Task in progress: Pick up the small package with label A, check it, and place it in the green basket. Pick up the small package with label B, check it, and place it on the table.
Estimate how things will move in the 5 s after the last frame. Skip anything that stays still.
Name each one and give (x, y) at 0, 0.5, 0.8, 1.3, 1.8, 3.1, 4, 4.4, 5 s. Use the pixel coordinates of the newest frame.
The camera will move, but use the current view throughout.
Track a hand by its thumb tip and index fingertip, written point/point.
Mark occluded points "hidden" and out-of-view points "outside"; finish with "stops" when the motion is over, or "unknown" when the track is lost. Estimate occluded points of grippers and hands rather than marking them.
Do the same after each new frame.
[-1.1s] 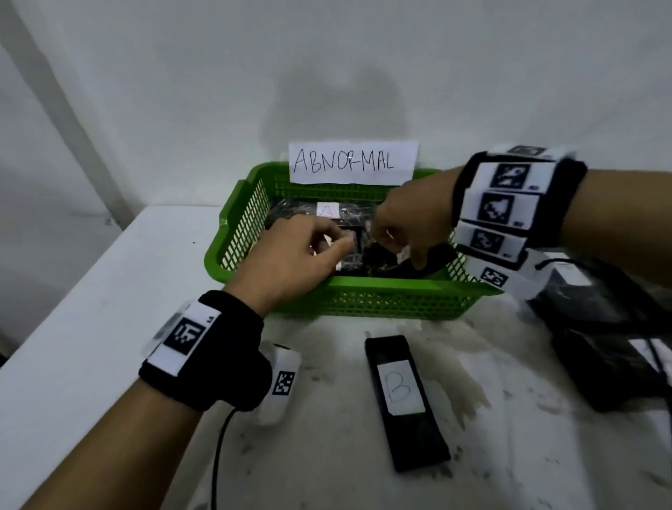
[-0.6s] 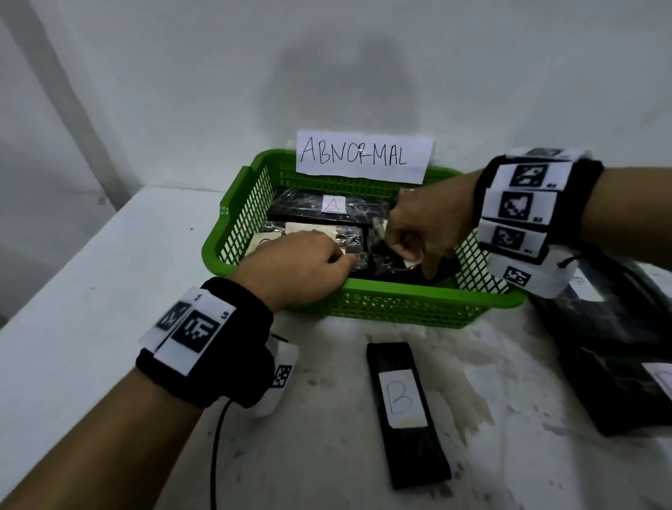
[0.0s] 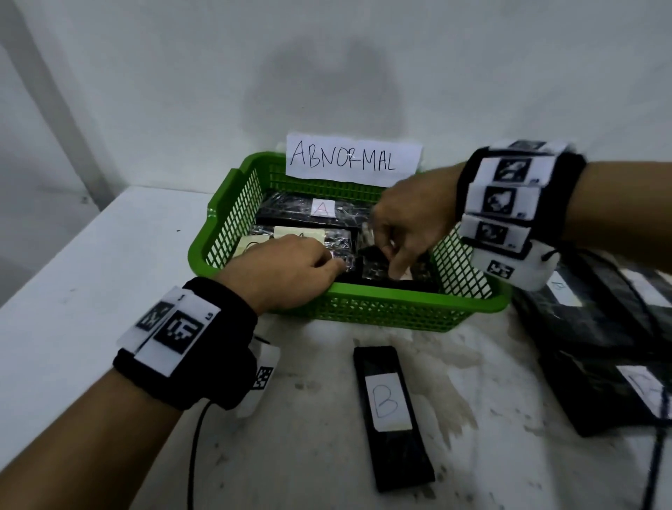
small black plastic-wrapped package with label A: (376, 242) (402, 245) stops
slim black package with label B: (392, 415) (392, 415) (374, 410) (453, 274) (484, 237) (503, 224) (506, 241) (476, 236) (491, 243)
left hand: (345, 258)/(325, 278) (343, 222)/(354, 229) (370, 295)/(370, 303) (420, 278)/(417, 250) (471, 249)/(461, 218) (473, 234)/(465, 199) (486, 251)/(471, 216) (437, 250)/(447, 204) (458, 262)/(499, 207)
right hand: (385, 277)/(401, 265) (368, 371)/(454, 373) (374, 460)/(386, 389) (488, 300)/(497, 248) (508, 261)/(537, 218) (548, 278)/(593, 176) (542, 267)/(601, 237) (527, 237)/(539, 201) (502, 297)/(531, 171)

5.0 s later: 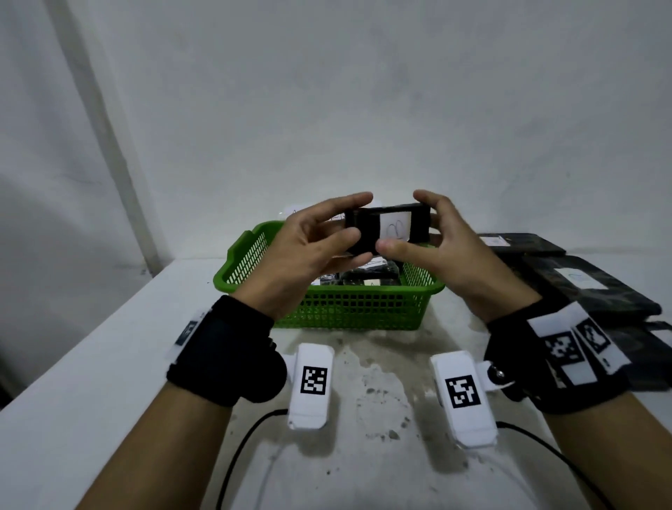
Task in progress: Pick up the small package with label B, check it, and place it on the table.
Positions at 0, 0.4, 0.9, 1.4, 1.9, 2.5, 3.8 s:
slim black package with label B: (388, 228) (393, 227) (391, 220) (393, 221) (376, 232) (378, 224) (618, 416)
left hand: (358, 233)/(374, 201) (356, 203)/(376, 227) (384, 255)/(381, 235) (377, 262)/(377, 225) (358, 264)/(366, 226) (347, 220)/(371, 222) (585, 409)/(585, 370)
right hand: (375, 242)/(409, 188) (376, 271)/(393, 188) (393, 226)/(401, 180) (415, 191)/(395, 188) (386, 210)/(393, 205) (398, 219)/(404, 181) (643, 438)/(610, 408)

